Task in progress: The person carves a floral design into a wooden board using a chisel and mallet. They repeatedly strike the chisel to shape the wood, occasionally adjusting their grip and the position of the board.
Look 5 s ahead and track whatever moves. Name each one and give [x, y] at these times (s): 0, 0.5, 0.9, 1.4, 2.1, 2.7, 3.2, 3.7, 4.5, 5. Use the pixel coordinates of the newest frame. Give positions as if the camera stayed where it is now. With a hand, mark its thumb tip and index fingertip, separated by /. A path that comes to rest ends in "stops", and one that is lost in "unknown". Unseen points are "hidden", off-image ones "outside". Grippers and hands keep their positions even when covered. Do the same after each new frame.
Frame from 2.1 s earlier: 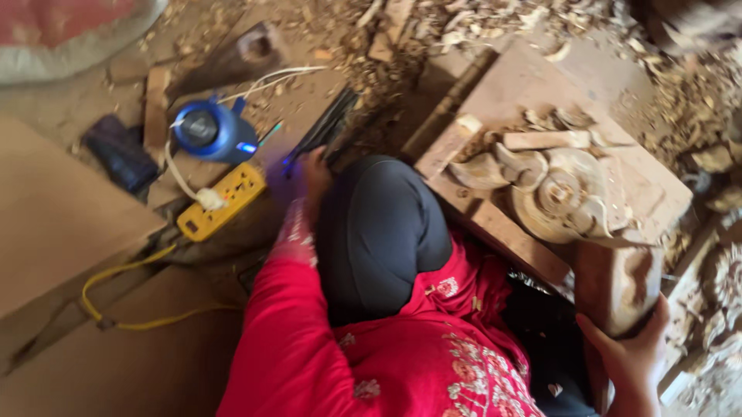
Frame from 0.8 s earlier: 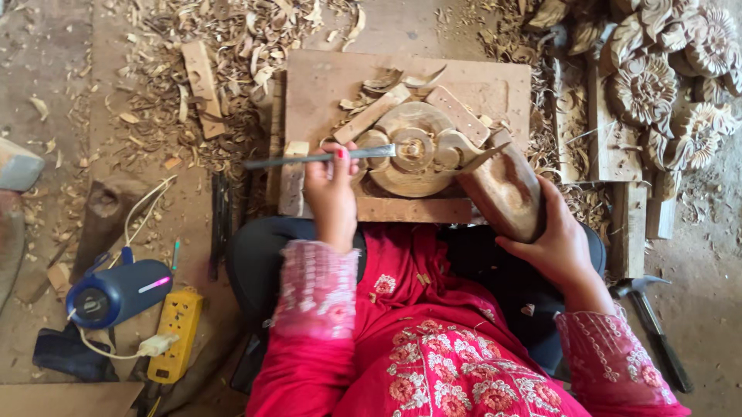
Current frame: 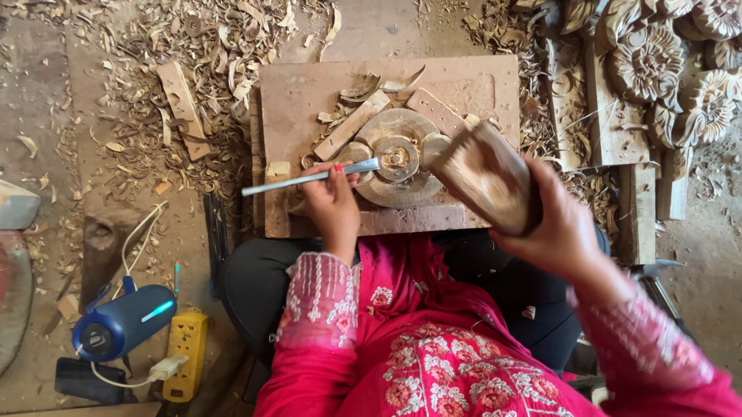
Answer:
metal chisel: [311, 177] [310, 175] [303, 177] [313, 174] [320, 184] [287, 176] [309, 125] [312, 123] [323, 113] [329, 115]
wooden block mallet: [487, 180] [209, 124] [130, 110] [251, 107] [345, 109] [457, 166] [459, 165] [459, 166] [381, 13] [255, 13]
left hand: [339, 166]/[331, 164] [340, 168]/[331, 161] [345, 170]/[338, 162] [349, 167]/[346, 162] [347, 175]/[346, 171] [322, 165]/[326, 167] [340, 130]/[334, 130] [343, 131]/[338, 129] [352, 129]/[349, 127] [358, 132]/[353, 132]
right hand: [489, 229]/[526, 153] [254, 146]/[164, 125] [223, 155]/[104, 105] [249, 180]/[176, 165] [375, 155]/[364, 66] [466, 219]/[488, 139] [470, 218]/[490, 139] [469, 218]/[493, 140] [373, 45]/outside outside

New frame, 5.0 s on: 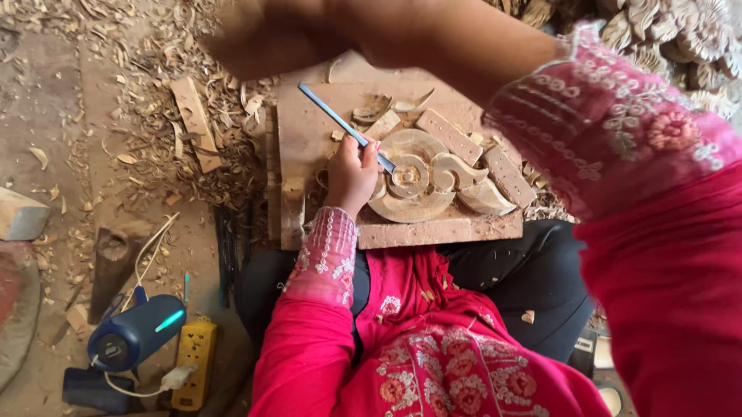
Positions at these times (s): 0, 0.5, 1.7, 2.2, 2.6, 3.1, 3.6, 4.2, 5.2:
metal chisel: [347, 127] [350, 126] [372, 96] [378, 100] [382, 107] [377, 102] [340, 132] [398, 106] [429, 90]
wooden block mallet: [284, 35] [328, 22] [506, 88] [500, 124] [496, 150] [491, 177] [496, 185] stops
left hand: [375, 142]/[370, 143] [378, 144]/[371, 145] [390, 125]/[386, 122] [393, 129]/[389, 127] [396, 138]/[387, 134] [394, 130]/[388, 130] [335, 124]/[347, 127] [405, 117]/[402, 118] [429, 123]/[419, 114]
right hand: [320, 21]/[323, 14] [378, 53]/[348, 1] [509, 149]/[559, 74] unknown

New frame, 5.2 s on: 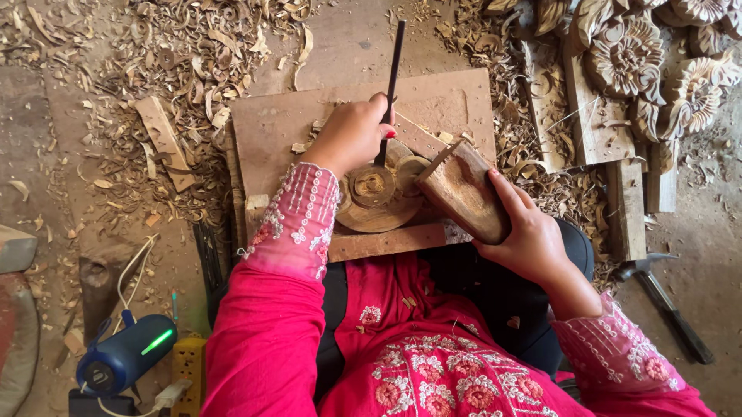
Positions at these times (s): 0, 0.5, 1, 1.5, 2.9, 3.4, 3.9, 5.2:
metal chisel: [391, 94] [389, 98] [401, 96] [393, 106] [465, 153] [459, 144] [457, 143] [472, 187]
wooden block mallet: [464, 192] [562, 55] [556, 51] [463, 34] [536, 172] [616, 145] [559, 118] [638, 202]
left hand: [394, 129]/[384, 120] [393, 131]/[383, 122] [395, 130]/[389, 118] [394, 134]/[386, 117] [487, 149]/[483, 147] [478, 133]/[473, 138] [473, 129]/[470, 136] [499, 187]/[478, 193]
right hand: [478, 247]/[494, 169] [530, 80]/outside [526, 77]/outside [509, 54]/[517, 25] [523, 221]/[576, 158] [571, 191]/[655, 129] [553, 163]/[641, 98] [592, 242]/[695, 196]

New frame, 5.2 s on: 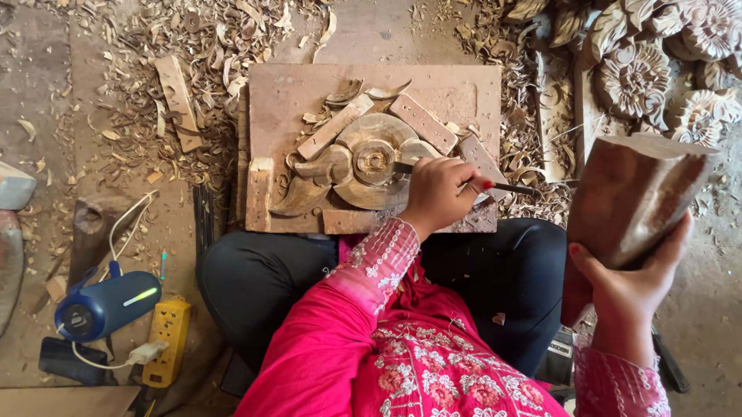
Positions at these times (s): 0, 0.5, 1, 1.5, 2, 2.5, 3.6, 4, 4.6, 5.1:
metal chisel: [466, 180] [462, 178] [462, 181] [461, 178] [450, 170] [414, 172] [424, 213] [419, 209] [393, 237] [381, 236]
wooden block mallet: [626, 214] [660, 224] [654, 234] [643, 241] [556, 222] [551, 250] [544, 294] [552, 304] [533, 275] [504, 281]
left hand: [492, 182]/[472, 187] [489, 180]/[472, 186] [490, 186]/[471, 189] [488, 181]/[466, 187] [467, 166]/[453, 173] [422, 164]/[426, 178] [445, 199]/[424, 219] [432, 196]/[414, 217] [425, 248]/[396, 252] [405, 243]/[377, 245]
right hand: [576, 250]/[682, 214] [608, 271]/[734, 228] [618, 278]/[733, 232] [585, 263]/[624, 204] [534, 263]/[606, 183] [532, 287]/[604, 220] [488, 335]/[544, 283] [488, 341]/[562, 282] [493, 327]/[581, 280] [475, 336]/[553, 290]

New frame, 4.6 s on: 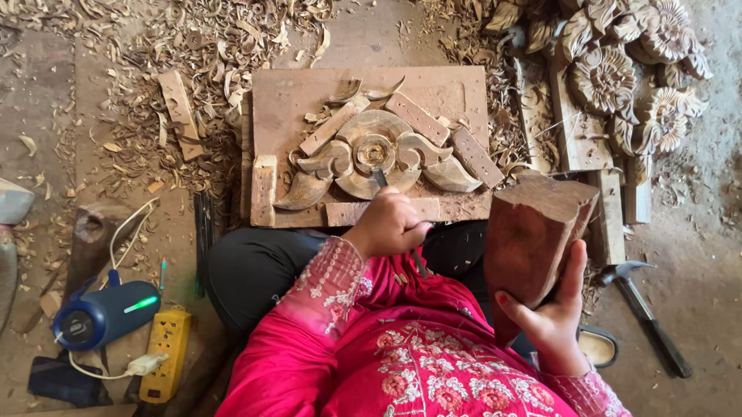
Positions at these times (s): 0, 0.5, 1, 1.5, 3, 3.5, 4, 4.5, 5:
metal chisel: [401, 224] [391, 222] [387, 223] [378, 228] [319, 194] hidden hidden hidden [280, 174]
wooden block mallet: [534, 246] [509, 253] [409, 336] [398, 306] [459, 196] [305, 129] [207, 203] [308, 148] [476, 175]
left hand: [433, 231]/[405, 238] [414, 226]/[387, 231] [406, 222]/[383, 227] [396, 216]/[376, 221] [333, 186]/[324, 190] [345, 171]/[341, 173] [352, 168]/[350, 167] [373, 166]/[373, 161] [303, 163]/[298, 166]
right hand: [503, 300]/[578, 243] [487, 310]/[555, 253] [442, 355]/[441, 333] [427, 348]/[401, 324] [462, 247]/[485, 174] [312, 204]/[237, 225] [269, 215]/[175, 201] [315, 179]/[239, 188] [481, 228]/[514, 154]

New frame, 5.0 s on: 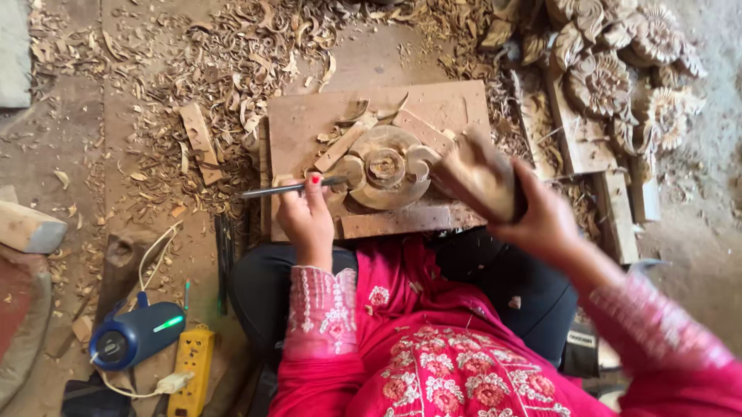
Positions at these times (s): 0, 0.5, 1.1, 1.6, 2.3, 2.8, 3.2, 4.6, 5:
metal chisel: [294, 188] [370, 175] [365, 166] [370, 156] [291, 166] [212, 176] [342, 122] [357, 106] [364, 116]
wooden block mallet: [478, 177] [473, 208] [471, 206] [469, 208] [469, 206] [474, 206] [473, 205] hidden hidden
left hand: [315, 176]/[310, 180] [392, 173]/[388, 176] [379, 160]/[391, 150] [384, 158]/[385, 155] [263, 119]/[265, 120] [225, 179]/[219, 174] [361, 131]/[354, 129] [371, 121]/[364, 116] [375, 131]/[368, 127]
right hand: [486, 227]/[510, 155] [482, 252]/[505, 190] stops

